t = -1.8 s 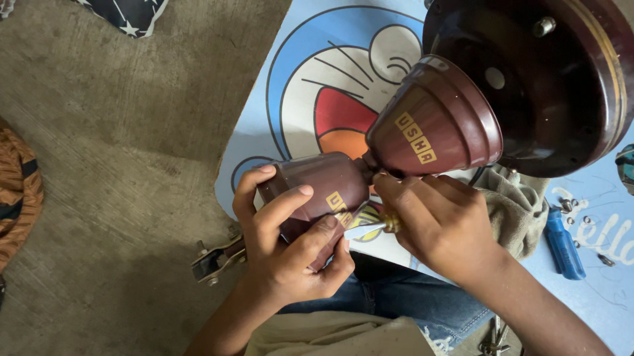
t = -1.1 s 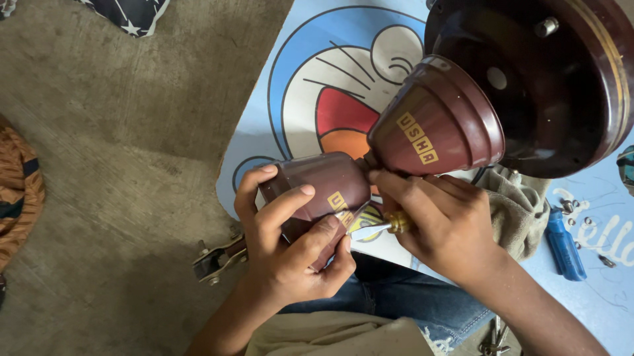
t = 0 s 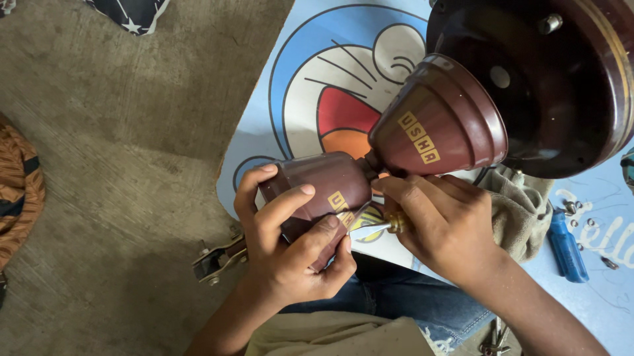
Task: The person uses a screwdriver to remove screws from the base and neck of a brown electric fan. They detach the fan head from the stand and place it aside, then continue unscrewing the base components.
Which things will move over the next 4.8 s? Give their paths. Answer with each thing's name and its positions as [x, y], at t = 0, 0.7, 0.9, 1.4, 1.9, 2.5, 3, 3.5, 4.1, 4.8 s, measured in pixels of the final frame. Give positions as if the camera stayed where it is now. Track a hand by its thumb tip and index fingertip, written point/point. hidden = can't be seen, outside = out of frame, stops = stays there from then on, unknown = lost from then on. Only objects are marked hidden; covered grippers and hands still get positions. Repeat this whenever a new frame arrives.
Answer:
brown ceiling fan motor with downrod: [520, 89] [522, 88] [521, 86] [521, 86] [521, 87] [519, 86] [522, 87] [518, 85] [538, 84] [549, 78]
brown USHA canopy cup: [320, 198] [320, 196] [319, 196] [319, 196] [320, 196] [319, 197] [319, 197] [318, 196] [316, 200] [336, 208]
yellow-handled flat screwdriver: [394, 223] [402, 220] [398, 224] [400, 214] [403, 222] [405, 223] [408, 225] [420, 230] [428, 217] [419, 219]
left hand: [343, 236]/[335, 220] [343, 234]/[336, 219] [342, 235]/[334, 220] [343, 233]/[336, 216] [342, 235]/[337, 220] [343, 233]/[335, 220] [342, 233]/[337, 220] [341, 233]/[335, 219] [344, 239]/[334, 224] [350, 238]/[335, 195]
right hand: [396, 211]/[384, 179] [387, 204]/[390, 177] [394, 204]/[384, 177] [390, 202]/[392, 174] [386, 198]/[391, 173] [385, 201]/[382, 172] [391, 201]/[390, 171] [406, 212]/[393, 182] [416, 222]/[415, 186] [424, 201]/[404, 154]

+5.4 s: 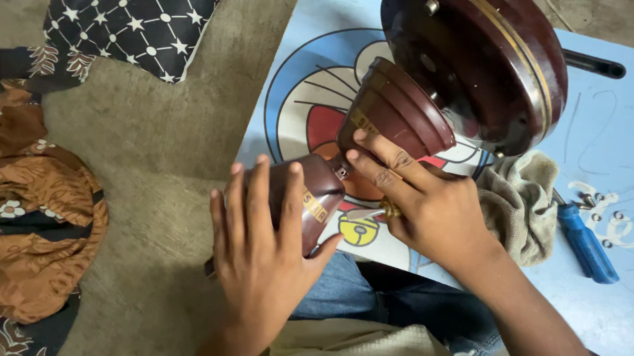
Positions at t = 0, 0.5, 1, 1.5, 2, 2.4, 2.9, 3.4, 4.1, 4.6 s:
brown ceiling fan motor with downrod: [468, 74] [474, 79] [477, 77] [480, 81] [481, 75] [479, 71] [465, 70] [463, 66] [458, 57] [448, 52]
brown USHA canopy cup: [292, 200] [286, 186] [276, 178] [273, 179] [233, 183] [180, 234] [195, 249] [181, 249] [183, 247] [186, 244]
yellow-handled flat screwdriver: [389, 208] [387, 200] [393, 193] [331, 168] [361, 170] [360, 163] [360, 180] [376, 176] [445, 125] [459, 126]
left hand: [333, 230]/[296, 171] [303, 222]/[278, 148] [294, 205]/[279, 145] [294, 197]/[284, 153] [243, 221]/[229, 143] [190, 264]/[191, 190] [220, 289]/[180, 224] [208, 289]/[119, 243] [188, 260]/[178, 222] [231, 228]/[219, 190]
right hand: [399, 196]/[354, 154] [393, 193]/[353, 149] [402, 190]/[365, 143] [334, 133]/[326, 103] [358, 140]/[340, 115] [370, 144]/[341, 117] [342, 185]/[343, 132] [377, 171]/[334, 140] [419, 145]/[360, 116] [423, 143]/[371, 120]

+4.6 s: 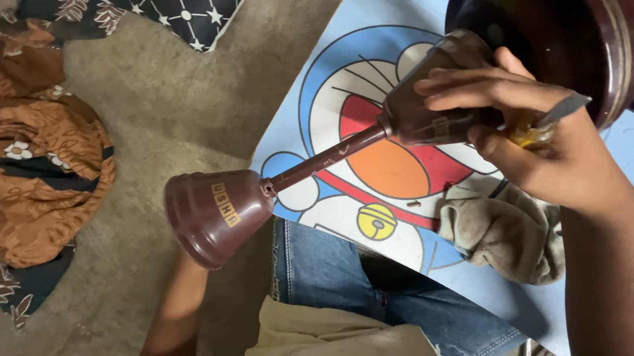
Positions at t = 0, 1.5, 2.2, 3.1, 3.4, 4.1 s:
brown ceiling fan motor with downrod: [530, 54] [412, 122] [415, 130] [430, 128] [427, 127] [509, 111]
brown USHA canopy cup: [216, 213] hidden outside hidden hidden outside
yellow-handled flat screwdriver: [533, 131] [569, 119] [583, 148] [525, 126] [495, 114] [502, 110]
left hand: [262, 204]/[255, 166] [296, 150]/[275, 93] [380, 113]/[357, 48] unknown
right hand: [485, 146]/[436, 112] [501, 120]/[506, 97] [516, 145]/[519, 135] [486, 124]/[484, 89] [480, 115]/[476, 91] [489, 119]/[502, 85]

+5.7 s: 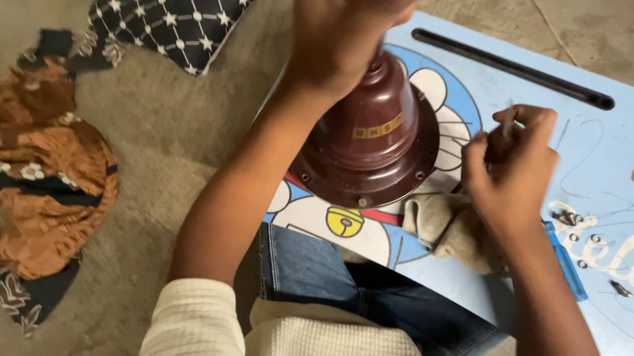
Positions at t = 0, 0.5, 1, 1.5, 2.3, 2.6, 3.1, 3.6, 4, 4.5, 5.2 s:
brown ceiling fan motor with downrod: [367, 133] [364, 136] [361, 138] [364, 144] [356, 140] [355, 143] [360, 142] [362, 139] [370, 140] [385, 144] [398, 132]
yellow-handled flat screwdriver: [505, 133] [512, 130] [523, 125] [542, 116] [539, 102] [550, 91] [553, 82] [564, 60] [513, 91] [536, 101] [541, 58]
small canopy screw: hidden hidden hidden [444, 57] [455, 37] hidden hidden hidden hidden [471, 21] [435, 25]
right hand: [476, 140]/[498, 124] [409, 235]/[387, 213] [399, 242]/[383, 226] [459, 74]/[480, 73] [467, 45]/[487, 52] [467, 39]/[491, 52] [459, 43]/[485, 51] [465, 22]/[495, 28] [445, 19]/[476, 21] [478, 31]/[495, 23] [446, 47]/[459, 36]

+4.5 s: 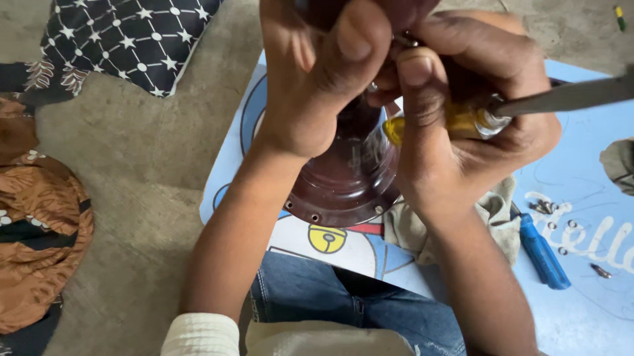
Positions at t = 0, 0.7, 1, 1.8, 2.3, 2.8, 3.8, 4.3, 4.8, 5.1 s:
brown ceiling fan motor with downrod: [342, 168] [353, 154] [351, 160] [344, 150] [333, 151] [325, 156] [343, 149] [347, 157] [331, 142] [326, 172]
brown USHA canopy cup: [371, 10] [329, 13] [340, 17] [313, 7] [322, 10] [311, 15] [341, 27] [355, 33] [354, 19] [353, 13]
yellow-handled flat screwdriver: [480, 117] [481, 70] [484, 73] [438, 82] [462, 95] [470, 104] [471, 88] [458, 134] [423, 104] [407, 149]
small canopy screw: [406, 41] [374, 44] [373, 38] [370, 22] hidden hidden hidden hidden hidden hidden
left hand: [369, 45]/[377, 16] [338, 62]/outside [391, 65]/[357, 4] [346, 31]/[341, 8] [351, 40]/[349, 24] [357, 33]/[338, 65] [355, 34]/[343, 56] [366, 75]/[356, 62] [330, 41]/[326, 39] [348, 117]/[353, 80]
right hand: [413, 52]/[431, 39] [388, 66]/[400, 53] [397, 48]/[419, 44] [415, 97]/[430, 35] [450, 118]/[477, 85] [429, 127]/[511, 41] [474, 125]/[475, 51] [476, 86]/[424, 147] [422, 109]/[453, 70] [406, 147]/[422, 129]

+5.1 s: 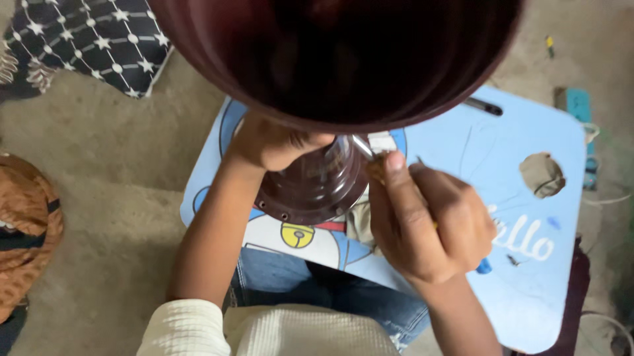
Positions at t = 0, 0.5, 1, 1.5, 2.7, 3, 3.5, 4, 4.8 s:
brown USHA canopy cup: [337, 44] [309, 54] [311, 46] [297, 42] [330, 54] [325, 56] [367, 67] [338, 66] [371, 60]
yellow-handled flat screwdriver: [381, 168] [375, 169] [368, 169] [383, 170] [396, 169] [393, 167] [396, 184] [399, 171] [407, 170]
left hand: [330, 135]/[335, 102] [321, 145]/[309, 87] [318, 147]/[325, 102] [314, 136]/[330, 96] [327, 144]/[343, 109] [328, 146]/[344, 116] [345, 152]/[356, 121] [339, 146]/[352, 113] [342, 143]/[352, 112]
right hand: [380, 165]/[394, 154] [371, 169]/[387, 157] [373, 162]/[360, 165] [358, 164]/[383, 142] [389, 157]/[380, 148] [389, 159]/[376, 148] [389, 162]/[382, 158] [394, 160]/[387, 152] [404, 150]/[398, 141]

